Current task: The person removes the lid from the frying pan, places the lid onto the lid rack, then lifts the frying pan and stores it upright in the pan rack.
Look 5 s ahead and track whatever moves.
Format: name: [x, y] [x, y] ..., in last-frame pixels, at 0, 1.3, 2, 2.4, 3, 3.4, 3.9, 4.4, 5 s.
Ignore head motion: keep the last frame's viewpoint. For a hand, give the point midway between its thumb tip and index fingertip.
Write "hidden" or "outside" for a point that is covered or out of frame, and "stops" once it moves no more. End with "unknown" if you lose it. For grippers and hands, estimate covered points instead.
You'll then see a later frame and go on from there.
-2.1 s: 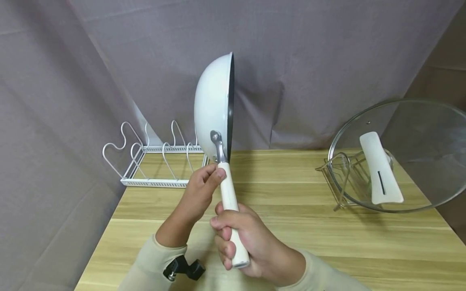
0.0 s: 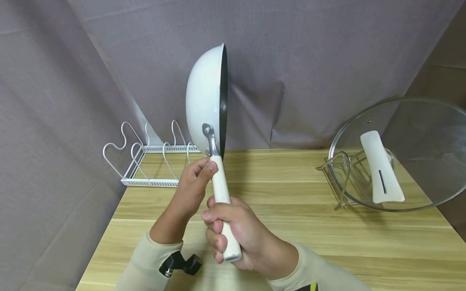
white frying pan: [208, 112] [203, 107] [201, 105] [201, 105] [198, 103] [197, 102] [198, 101] [194, 99] [196, 97]
left hand: [227, 168] [221, 164] [218, 162] [218, 161] [215, 161] [214, 159] [213, 158] [209, 157] [210, 155]
right hand: [216, 214] [210, 209] [206, 207] [206, 205] [203, 205] unknown

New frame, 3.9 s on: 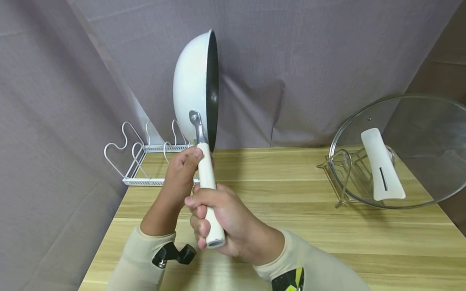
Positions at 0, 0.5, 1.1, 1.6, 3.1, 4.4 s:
white frying pan: [197, 99] [193, 97] [195, 96] [193, 94] [188, 91] [184, 89]
left hand: [213, 157] [209, 155] [210, 153] [209, 152] [202, 149] [195, 146]
right hand: [200, 199] [197, 199] [197, 196] [196, 196] [184, 194] [174, 192]

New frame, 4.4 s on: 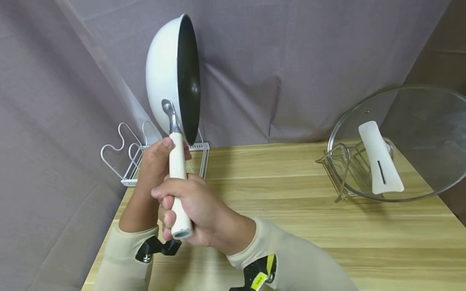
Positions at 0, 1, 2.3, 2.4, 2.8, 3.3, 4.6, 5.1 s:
white frying pan: [173, 87] [169, 88] [167, 85] [168, 85] [166, 83] [163, 83] [164, 96] [165, 104]
left hand: [188, 144] [182, 145] [178, 143] [179, 142] [175, 141] [173, 141] [174, 150] [174, 154]
right hand: [166, 192] [160, 193] [152, 191] [154, 192] [149, 191] [149, 191] [147, 198] [147, 200]

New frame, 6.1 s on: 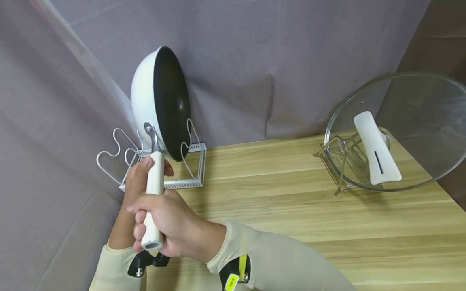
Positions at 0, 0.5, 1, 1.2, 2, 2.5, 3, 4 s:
white frying pan: [159, 114] [160, 115] [162, 117] [162, 118] [168, 122] [169, 124] [172, 127] [174, 131]
left hand: [169, 162] [169, 163] [170, 164] [171, 165] [176, 167] [178, 169] [180, 171] [183, 175]
right hand: [140, 207] [139, 209] [141, 208] [143, 210] [152, 212] [155, 212] [157, 213] [163, 217]

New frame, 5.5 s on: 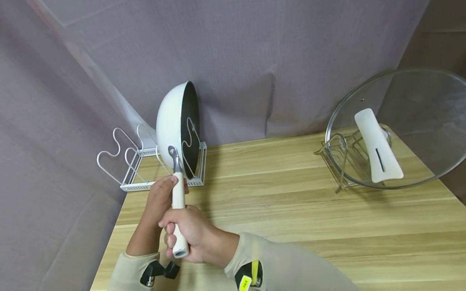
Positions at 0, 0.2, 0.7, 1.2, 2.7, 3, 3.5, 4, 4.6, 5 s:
left hand: [189, 182] [189, 183] [190, 187] [191, 188] [196, 195] stops
right hand: [172, 225] [172, 225] [172, 228] [175, 229] [185, 237] [185, 232] [194, 225] [202, 221] [212, 215] [219, 211]

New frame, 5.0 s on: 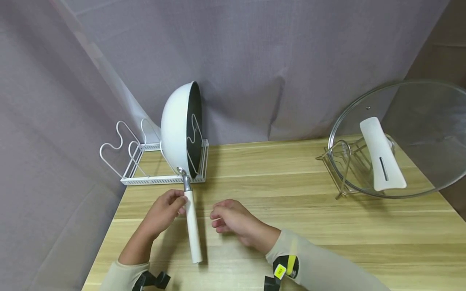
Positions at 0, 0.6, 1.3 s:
right hand: [220, 210] [227, 209] [235, 205]

